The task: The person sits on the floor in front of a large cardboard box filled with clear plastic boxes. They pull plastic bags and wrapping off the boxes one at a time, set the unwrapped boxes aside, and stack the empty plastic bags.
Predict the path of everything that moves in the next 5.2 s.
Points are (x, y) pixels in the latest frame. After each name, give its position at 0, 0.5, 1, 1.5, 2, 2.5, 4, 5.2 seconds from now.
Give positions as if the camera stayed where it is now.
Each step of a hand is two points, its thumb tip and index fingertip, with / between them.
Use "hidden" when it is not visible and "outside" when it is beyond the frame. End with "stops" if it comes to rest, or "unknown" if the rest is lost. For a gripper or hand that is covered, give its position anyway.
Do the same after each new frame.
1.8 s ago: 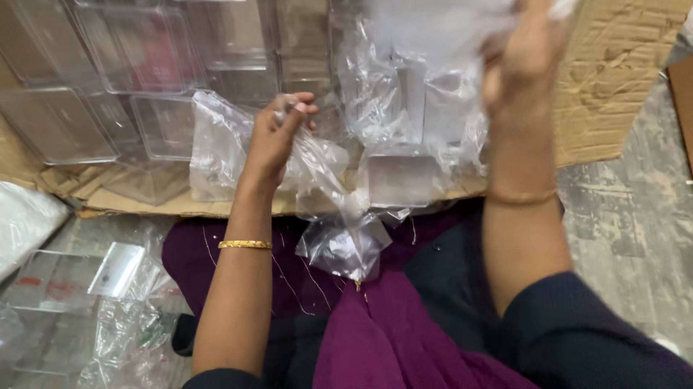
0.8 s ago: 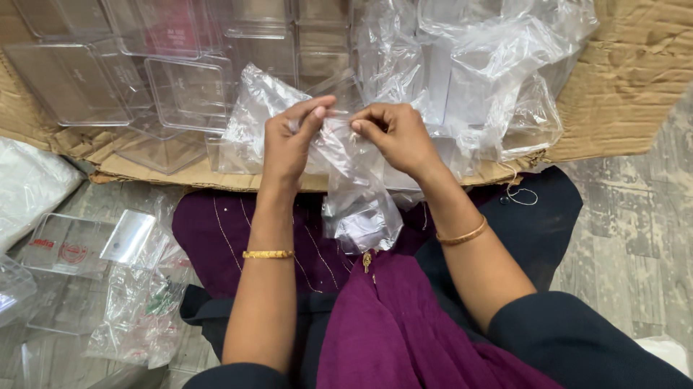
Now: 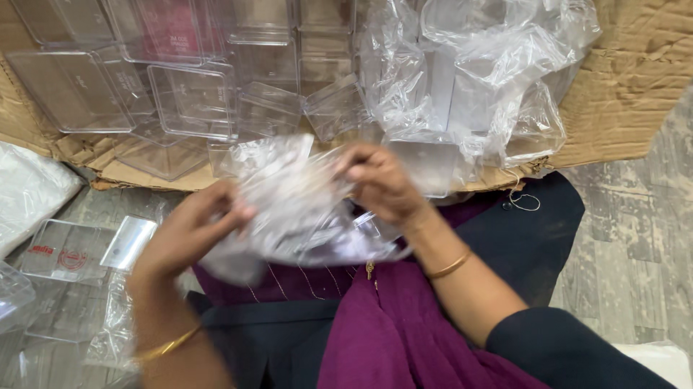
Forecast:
bunch of clear plastic bags: (292, 205) (307, 179) (312, 167) (345, 155) (353, 152) (362, 200) (343, 177) (278, 199)
left hand: (249, 220)/(243, 221) (290, 149)/(291, 150) (302, 118)/(304, 124) (321, 120)/(328, 84) (302, 103)/(312, 88) (279, 105)/(282, 100) (291, 111)/(322, 109) (203, 178)/(232, 177)
right hand: (353, 174)/(346, 171) (364, 102)/(356, 97) (384, 89)/(366, 61) (405, 66)/(390, 70) (377, 99)/(344, 100) (409, 119)/(347, 117) (337, 143)/(364, 64) (290, 144)/(295, 162)

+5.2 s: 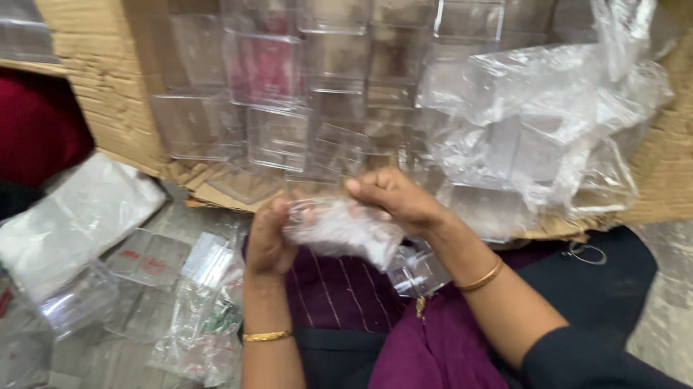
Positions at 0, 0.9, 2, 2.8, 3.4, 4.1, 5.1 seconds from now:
bunch of clear plastic bags: (341, 229) (234, 177) (317, 159) (316, 166) (337, 170) (315, 138) (324, 171)
left hand: (280, 205)/(301, 205) (153, 115)/(159, 105) (253, 116)/(268, 117) (325, 92)/(336, 87) (325, 99)/(335, 103) (250, 95)/(240, 106) (235, 100)/(252, 97)
right hand: (357, 180)/(359, 196) (247, 117)/(225, 99) (328, 88)/(305, 105) (427, 43)/(420, 65) (338, 126)/(336, 124) (340, 82)/(338, 80) (323, 86)/(323, 96)

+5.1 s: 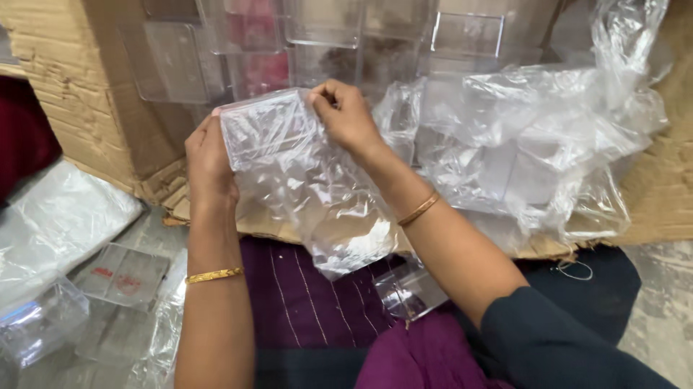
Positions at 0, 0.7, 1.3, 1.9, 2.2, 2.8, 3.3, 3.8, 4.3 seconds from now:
bunch of clear plastic bags: (314, 184) (393, 227) (403, 179) (428, 192) (429, 182) (433, 154) (488, 183) (420, 163) (378, 157)
left hand: (217, 109)/(237, 106) (342, 91)/(364, 99) (422, 108)/(420, 109) (456, 148)/(481, 112) (429, 137)/(436, 128) (407, 110)/(405, 93) (460, 136)/(472, 100) (378, 104)/(371, 105) (340, 118)/(334, 112)
right hand: (313, 96)/(313, 105) (428, 112)/(407, 111) (437, 182)/(433, 176) (461, 149)/(464, 137) (540, 162)/(579, 130) (554, 102)/(553, 100) (480, 120)/(496, 108) (566, 201)/(555, 176) (546, 130)/(539, 120)

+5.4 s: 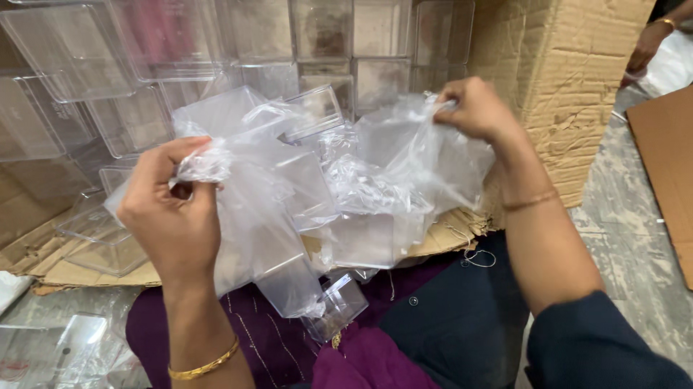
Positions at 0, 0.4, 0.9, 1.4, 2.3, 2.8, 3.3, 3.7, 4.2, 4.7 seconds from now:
large cardboard box: (249, 113) (249, 113) (249, 113) (249, 113) (249, 113) (249, 113) (249, 113) (249, 113) (249, 113) (354, 37)
bunch of clear plastic bags: (249, 194) (253, 200) (247, 194) (254, 196) (324, 190) (347, 202) (481, 230) outside outside (623, 80)
left hand: (210, 153)/(206, 144) (218, 152)/(216, 149) (216, 155)/(213, 151) (226, 157)/(222, 153) (357, 149)/(356, 132) (409, 182)/(417, 160) (550, 281)/(574, 181) outside (508, 165)/(533, 130) (491, 160)/(514, 133)
right hand: (436, 121)/(436, 111) (389, 184)/(343, 180) (442, 141)/(436, 135) (445, 123)/(441, 111) (371, 152)/(373, 132) (385, 174)/(373, 158) (541, 173)/(534, 173) outside outside (616, 104)/(619, 107)

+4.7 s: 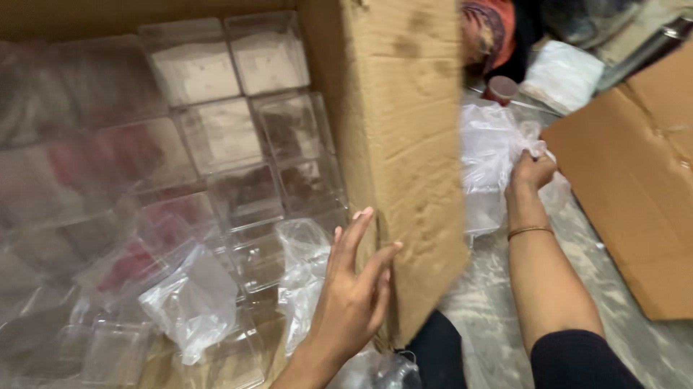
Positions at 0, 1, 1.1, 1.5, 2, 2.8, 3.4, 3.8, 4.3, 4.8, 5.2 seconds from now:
large cardboard box: (130, 205) (98, 239) (98, 239) (95, 241) (91, 241) (69, 252) (69, 252) (69, 252) (69, 252) (133, 240) (129, 238)
bunch of clear plastic bags: (500, 162) (494, 226) stops
long clear plastic bag: (309, 286) (309, 286) (309, 286) (309, 286) (309, 286) (323, 381) outside outside outside (567, 238) (524, 192)
small clear plastic bag: (193, 303) (193, 303) (193, 303) (193, 303) (193, 303) (193, 303) (193, 303) (167, 301) (383, 301) (557, 221) (511, 178)
left hand: (381, 278)/(396, 245) (219, 274)/(215, 252) (214, 272)/(213, 254) (215, 269)/(218, 260) (204, 272)/(204, 266) (276, 289)/(279, 250) (261, 383)/(261, 353) (156, 357)/(139, 350) outside (418, 242)/(411, 230) (413, 243)/(401, 234)
right hand: (527, 144)/(531, 146) (525, 117)/(521, 118) (527, 112)/(529, 107) (378, 286)/(428, 235) (376, 308)/(382, 292) outside/(376, 378) (310, 358)/(304, 336) outside/(313, 367) outside/(546, 383) (605, 207)/(622, 203) (532, 179)/(536, 180)

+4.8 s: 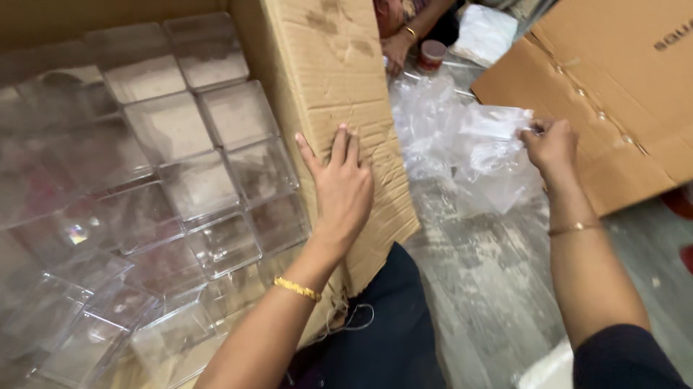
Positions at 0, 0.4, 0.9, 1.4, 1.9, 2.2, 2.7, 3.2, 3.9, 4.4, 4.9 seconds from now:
large cardboard box: (108, 216) (105, 215) (85, 220) (44, 235) (9, 249) (13, 248) (0, 251) outside outside stops
small clear plastic box: outside outside outside outside outside outside outside outside (158, 312) hidden hidden
long clear plastic bag: (493, 160) (459, 133) (472, 147) (472, 147) (472, 147) (472, 147) (472, 147) (472, 147) hidden hidden hidden
small clear plastic bag: (487, 151) (449, 126) hidden hidden hidden hidden hidden hidden hidden hidden hidden
left hand: (367, 173)/(360, 166) (364, 177)/(354, 173) (372, 177)/(361, 173) (340, 281)/(337, 219) (280, 334)/(284, 312) (278, 314)/(285, 295) (283, 313)/(281, 294) outside/(271, 372) (189, 296)/(187, 285) (213, 310)/(200, 298) (75, 321)/(63, 302)
right hand: (517, 129)/(530, 123) (464, 121)/(468, 122) (418, 106)/(427, 95) (300, 129)/(311, 96) (319, 136)/(321, 110) (327, 140)/(328, 112) (316, 111)/(322, 69) (330, 148)/(346, 112) (296, 246)/(314, 208) (279, 288)/(278, 280) (232, 233)/(225, 208)

